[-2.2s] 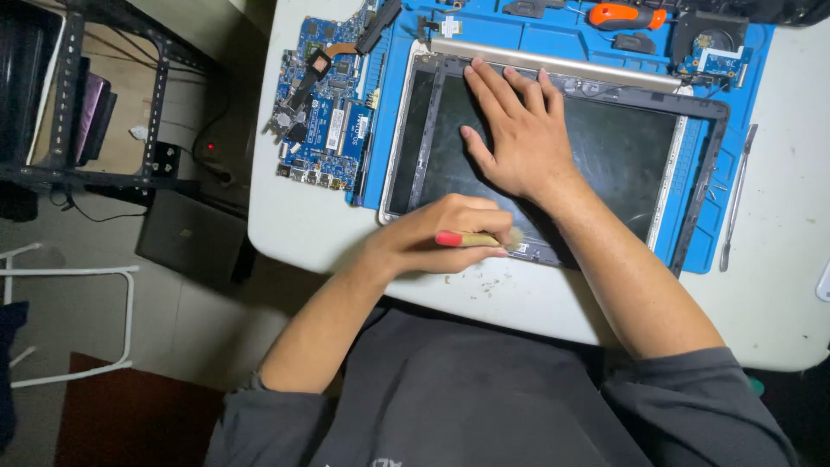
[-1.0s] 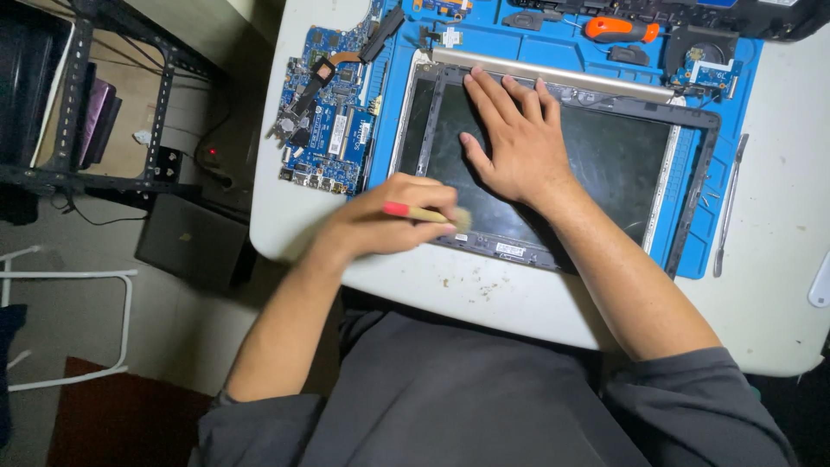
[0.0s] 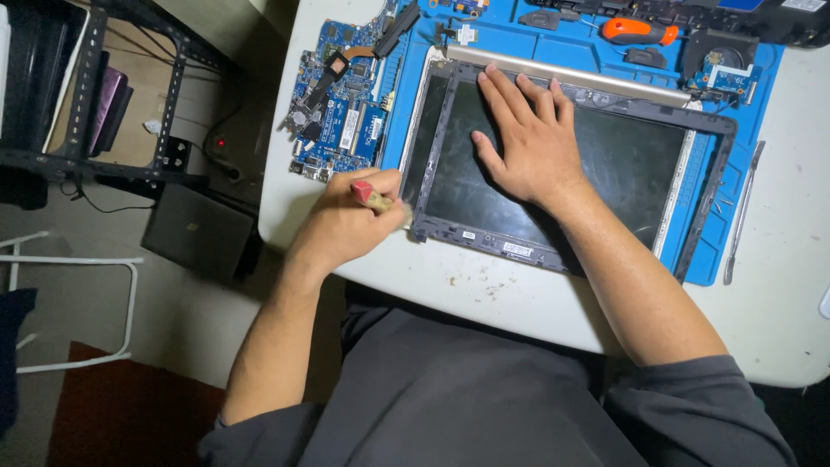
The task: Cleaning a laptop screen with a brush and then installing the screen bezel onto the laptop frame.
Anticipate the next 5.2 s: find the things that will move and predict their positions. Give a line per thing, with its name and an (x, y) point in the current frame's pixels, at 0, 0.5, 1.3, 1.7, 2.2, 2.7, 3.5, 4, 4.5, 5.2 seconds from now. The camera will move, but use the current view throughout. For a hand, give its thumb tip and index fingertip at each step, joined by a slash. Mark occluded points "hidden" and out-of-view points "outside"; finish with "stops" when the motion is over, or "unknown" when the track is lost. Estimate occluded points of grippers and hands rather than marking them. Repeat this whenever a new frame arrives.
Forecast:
wooden paintbrush with red tip: (381, 202) (329, 189) (452, 261) (422, 257) (407, 215) (423, 206) (400, 186) (488, 196) (575, 206) (628, 217)
black plastic screen bezel: (571, 180) (571, 180) (544, 190) (522, 177) (513, 139) (539, 135) (547, 134) (547, 134) (547, 134) (541, 140)
left hand: (394, 205)/(373, 209) (373, 180)/(352, 197) (423, 236)/(449, 232) (385, 249)/(424, 229) (399, 212)/(419, 201) (419, 191)/(436, 183) (434, 179)/(426, 186) (523, 209)/(513, 207) (589, 226)/(581, 225) (639, 247)/(635, 236)
right hand: (476, 135)/(483, 76) (477, 135)/(484, 76) (741, 166)/(733, 151) (628, 235)/(664, 199) (644, 179)/(665, 158) (606, 207)/(634, 175) (585, 229)/(593, 181) (581, 228)/(590, 181) (591, 234)/(597, 181) (627, 262)/(654, 208)

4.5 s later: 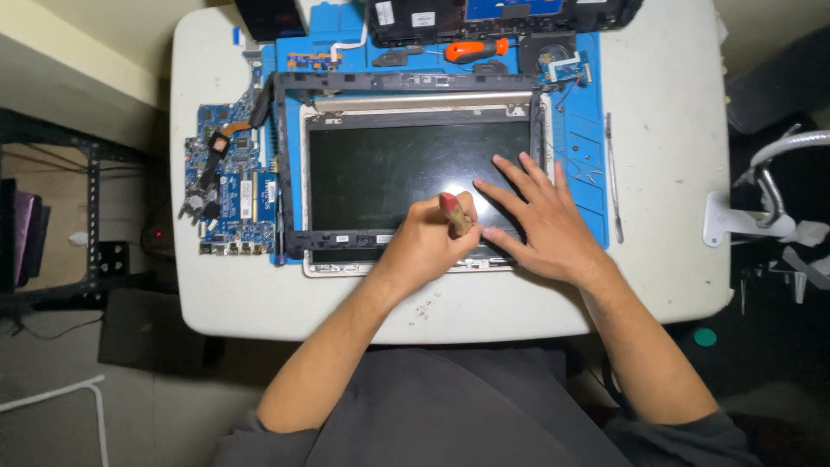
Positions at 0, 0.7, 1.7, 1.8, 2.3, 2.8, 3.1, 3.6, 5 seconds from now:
wooden paintbrush with red tip: (456, 215) (498, 213) (477, 199) (497, 198) (413, 194) (359, 195) (406, 145) (487, 111) (510, 180)
left hand: (475, 228)/(467, 230) (516, 237)/(510, 228) (495, 227)/(489, 219) (512, 225)/(502, 217) (425, 226)/(411, 222) (376, 216)/(368, 217) (448, 152)/(444, 150) (513, 117)/(507, 121) (524, 208)/(521, 200)
right hand: (481, 235)/(474, 186) (521, 250)/(531, 195) (497, 246)/(500, 195) (500, 246)/(502, 199) (501, 243)/(501, 195) (501, 242)/(502, 191) (507, 248)/(528, 179) (505, 256)/(518, 203) (506, 257)/(531, 192)

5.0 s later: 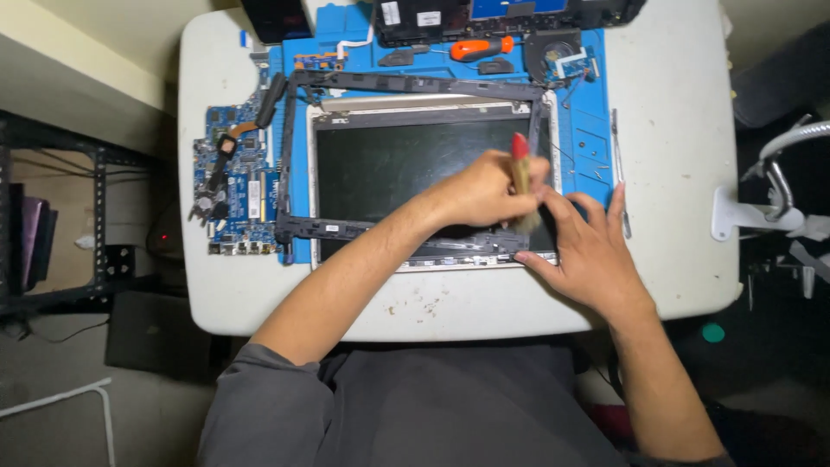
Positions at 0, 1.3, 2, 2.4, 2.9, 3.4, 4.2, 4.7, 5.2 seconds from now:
wooden paintbrush with red tip: (523, 180) (513, 192) (473, 195) (463, 206) (480, 213) (476, 217) (404, 210) (422, 221) (366, 222)
black plastic screen bezel: (414, 162) (408, 166) (409, 142) (406, 145) (414, 157) (416, 158) (419, 166) (422, 167) (425, 164)
left hand: (537, 208)/(534, 200) (545, 220)/(526, 214) (516, 198)/(494, 207) (497, 230)/(489, 216) (504, 232)/(494, 226) (499, 237)/(490, 229) (423, 221)/(416, 222) (445, 231)/(439, 226) (394, 228)/(387, 224)
right hand: (518, 257)/(543, 192) (539, 253)/(533, 199) (504, 272)/(533, 199) (499, 256)/(517, 187) (510, 263)/(529, 193) (511, 265)/(529, 194) (530, 261)/(542, 191) (470, 230)/(459, 187) (473, 230)/(456, 189)

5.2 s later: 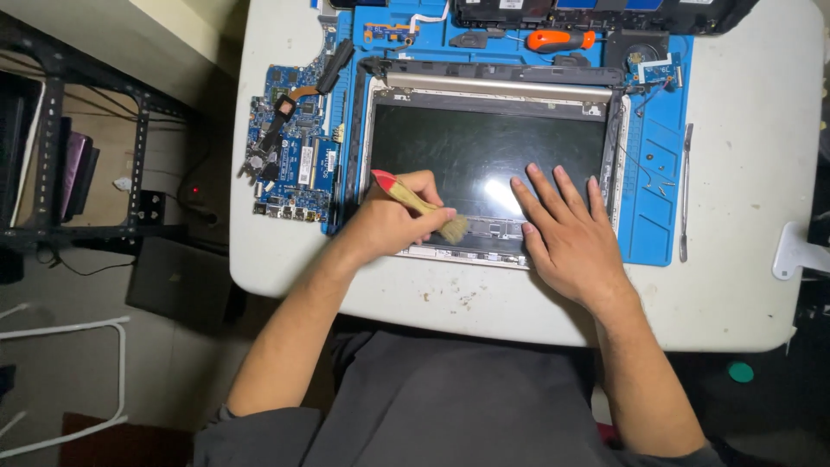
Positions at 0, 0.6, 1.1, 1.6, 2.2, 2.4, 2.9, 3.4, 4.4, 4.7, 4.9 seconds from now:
wooden paintbrush with red tip: (420, 205) (352, 187) (346, 197) (303, 178) (295, 178) (311, 189) (339, 106) (338, 124) (574, 151) (611, 125) (612, 156)
left hand: (449, 215)/(440, 210) (392, 188)/(381, 188) (374, 198)/(364, 200) (339, 176)/(327, 181) (332, 173)/(320, 182) (342, 190)/(332, 191) (357, 92)/(341, 109) (354, 126)/(336, 138) (604, 170)/(603, 161) (642, 136)/(626, 133) (620, 179)/(614, 170)
right hand: (524, 228)/(512, 184) (529, 226)/(513, 186) (528, 227)/(512, 185) (528, 227)/(512, 185) (532, 234)/(513, 192) (501, 248)/(482, 208) (488, 254)/(474, 221) (487, 254)/(474, 220) (483, 266)/(476, 218) stops

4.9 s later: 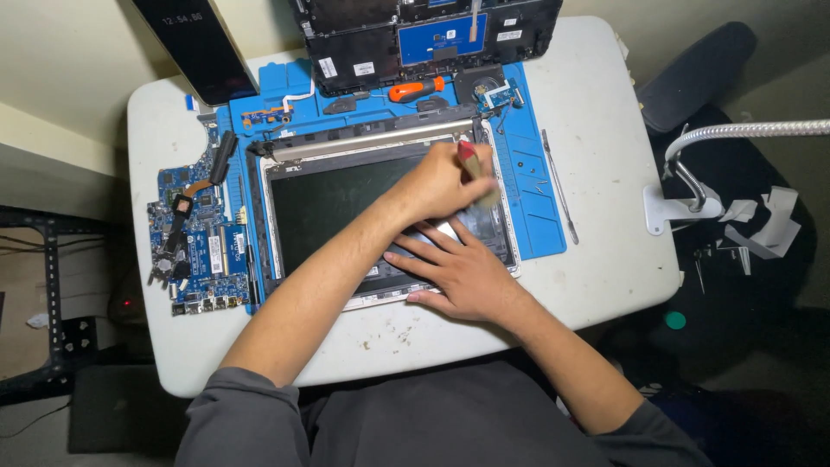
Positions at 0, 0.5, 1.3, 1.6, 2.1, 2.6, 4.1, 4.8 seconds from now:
wooden paintbrush with red tip: (477, 174) (408, 158) (188, 327) (166, 354) (134, 381) (130, 381) (251, 50) (277, 52)
black plastic screen bezel: (379, 205) (379, 205) (369, 194) (353, 186) (341, 184) (333, 192) outside outside
left hand: (491, 190)/(483, 185) (435, 155)/(426, 154) (226, 293)/(220, 291) (206, 318)/(202, 316) (169, 354)/(167, 348) (160, 355)/(160, 352) (275, 42)/(275, 36) (303, 56)/(292, 44)
right hand: (407, 299)/(387, 258) (406, 290)/(388, 256) (410, 244)/(406, 243) (409, 222)/(396, 218) (362, 246)/(379, 215) (358, 269)/(379, 237) (457, 60)/(435, 65) (453, 73)/(438, 74)

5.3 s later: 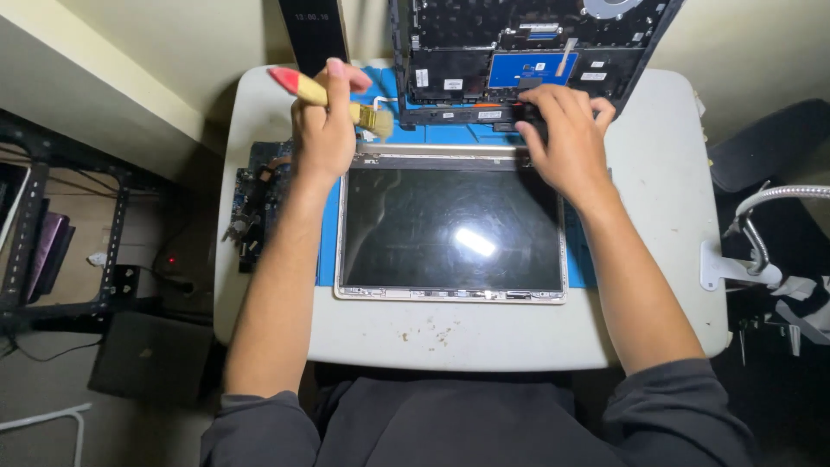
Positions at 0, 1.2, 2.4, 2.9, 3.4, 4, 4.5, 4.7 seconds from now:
wooden paintbrush with red tip: (331, 101) (495, 179) (560, 191) (572, 300) (562, 287) (548, 288) (533, 237) (528, 243)
black plastic screen bezel: (528, 39) (530, 71) stops
left hand: (332, 64)/(367, 94) (497, 181)/(488, 178) (580, 210)/(561, 202) (564, 322)/(577, 310) (554, 286)/(573, 276) (534, 286)/(572, 272) (543, 254)/(531, 246) (548, 259)/(529, 260)
right hand: (522, 124)/(521, 100) (570, 194)/(572, 165) (585, 198)/(581, 169) (584, 198)/(581, 169) (577, 199)/(578, 170) stops

